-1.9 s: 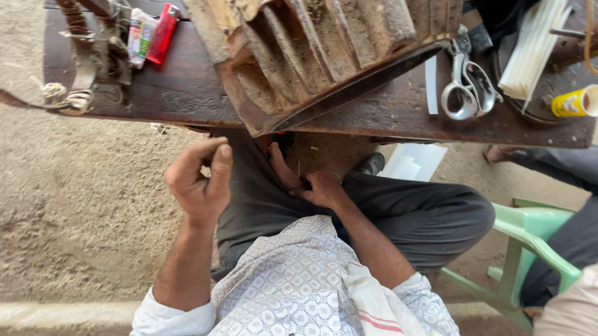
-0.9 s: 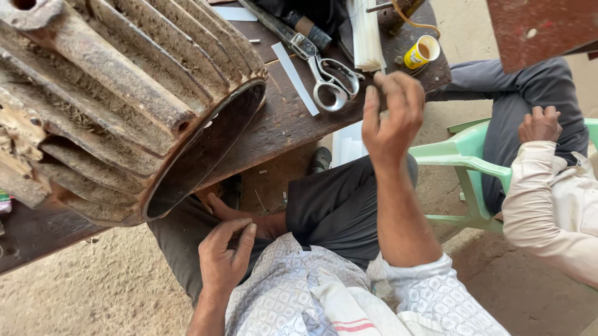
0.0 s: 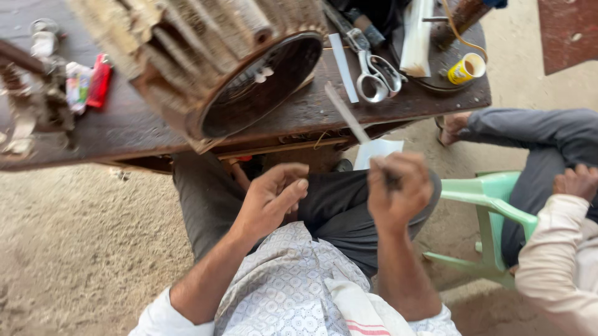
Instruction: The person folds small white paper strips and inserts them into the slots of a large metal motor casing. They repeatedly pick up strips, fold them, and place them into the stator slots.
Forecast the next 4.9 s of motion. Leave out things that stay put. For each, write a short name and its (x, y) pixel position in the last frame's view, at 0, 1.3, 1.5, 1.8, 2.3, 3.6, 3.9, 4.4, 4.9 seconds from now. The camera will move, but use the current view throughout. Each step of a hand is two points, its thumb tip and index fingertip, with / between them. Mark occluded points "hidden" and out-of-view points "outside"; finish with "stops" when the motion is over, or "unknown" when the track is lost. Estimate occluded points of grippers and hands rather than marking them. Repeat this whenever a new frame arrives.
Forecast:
white paper strip: (349, 118) (324, 278) (328, 281) (327, 284) (329, 289) (349, 324) (335, 325) (300, 260) (328, 315)
left hand: (302, 185)/(303, 170) (311, 244)/(316, 230) (309, 244)/(317, 236) (306, 247)/(317, 243) (316, 253)/(326, 249) (336, 285)/(338, 278) (327, 278)/(324, 275) (295, 251)/(286, 241) (326, 274)/(321, 264)
right hand: (371, 161)/(383, 165) (320, 243)/(313, 231) (322, 244)/(314, 233) (328, 249)/(317, 236) (327, 249)/(320, 236) (340, 279)/(345, 272) (332, 278)/(334, 274) (344, 242)/(347, 238) (341, 287)/(343, 282)

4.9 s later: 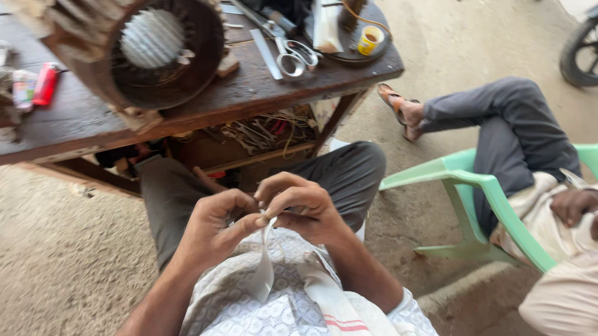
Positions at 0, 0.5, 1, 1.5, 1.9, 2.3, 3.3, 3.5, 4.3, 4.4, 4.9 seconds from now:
white paper strip: (264, 259) (264, 249) (250, 257) (283, 192) (279, 218) (269, 231) (275, 242) (275, 242) (258, 251) (258, 255) (231, 213)
left hand: (262, 223)/(261, 220) (265, 223)/(249, 226) (256, 204)/(246, 207) (282, 245)/(284, 225) (262, 208)/(250, 167) (248, 205)/(249, 186) (270, 213)/(268, 195) (271, 213)/(268, 198) (257, 212)/(257, 210) (256, 210)/(254, 210) (227, 195)/(224, 199)
right hand: (270, 225)/(267, 215) (267, 217)/(264, 209) (284, 187)/(281, 183) (291, 177)/(298, 151) (284, 194)/(292, 155) (268, 206)/(261, 181) (283, 205)/(281, 193) (282, 206)/(280, 193) (267, 213)/(265, 206) (265, 213)/(263, 205) (271, 196)/(271, 191)

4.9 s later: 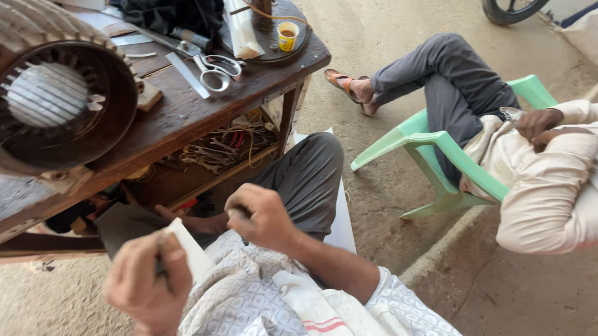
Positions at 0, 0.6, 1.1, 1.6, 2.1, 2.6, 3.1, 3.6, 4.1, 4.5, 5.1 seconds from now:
white paper strip: (190, 248) (207, 275) (216, 270) (210, 247) (185, 201) (163, 203) (146, 171) (139, 116) (143, 106) (145, 111) (147, 119)
left hand: (180, 232)/(179, 236) (211, 252)/(213, 243) (213, 259)/(209, 254) (189, 244)/(187, 249) (180, 210)/(186, 205) (147, 207)/(147, 198) (130, 198)/(139, 183) (137, 190)/(146, 181) (168, 204)/(173, 199) (182, 210)/(188, 202) (181, 216)/(188, 209)
right hand: (230, 216)/(229, 212) (220, 253)/(214, 244) (220, 254)/(215, 247) (217, 234)/(218, 229) (196, 202)/(192, 190) (167, 219)/(147, 180) (161, 188)/(148, 155) (133, 126)/(137, 103) (128, 108)/(130, 102) (129, 108)/(124, 96) (139, 114)/(136, 98)

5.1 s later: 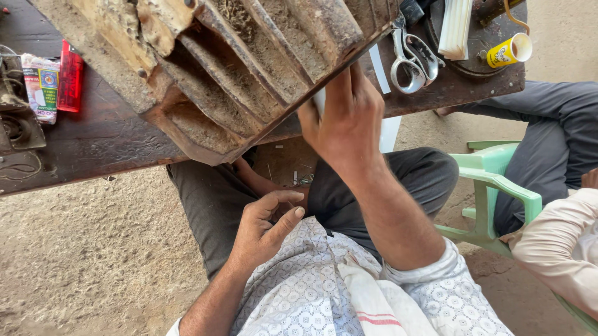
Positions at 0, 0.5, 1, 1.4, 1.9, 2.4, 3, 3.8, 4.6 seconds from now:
white paper strip: (320, 100) (327, 98) (336, 97) (326, 88) (305, 63) stops
left hand: (301, 212)/(300, 199) (307, 211)/(308, 200) (312, 213)/(313, 202) (314, 214)/(315, 203) (316, 216)/(317, 205) (323, 216)/(323, 206) (323, 217)/(323, 207) (324, 218)/(322, 209) (317, 216)/(317, 206)
right hand: (312, 89)/(325, 72) (300, 79)/(312, 78) (324, 116)/(337, 108) (320, 102)/(329, 102) (316, 89)/(334, 77) (306, 70)/(316, 60) (304, 70)/(312, 62) (299, 59)/(310, 46) (487, 48)/(548, 46)

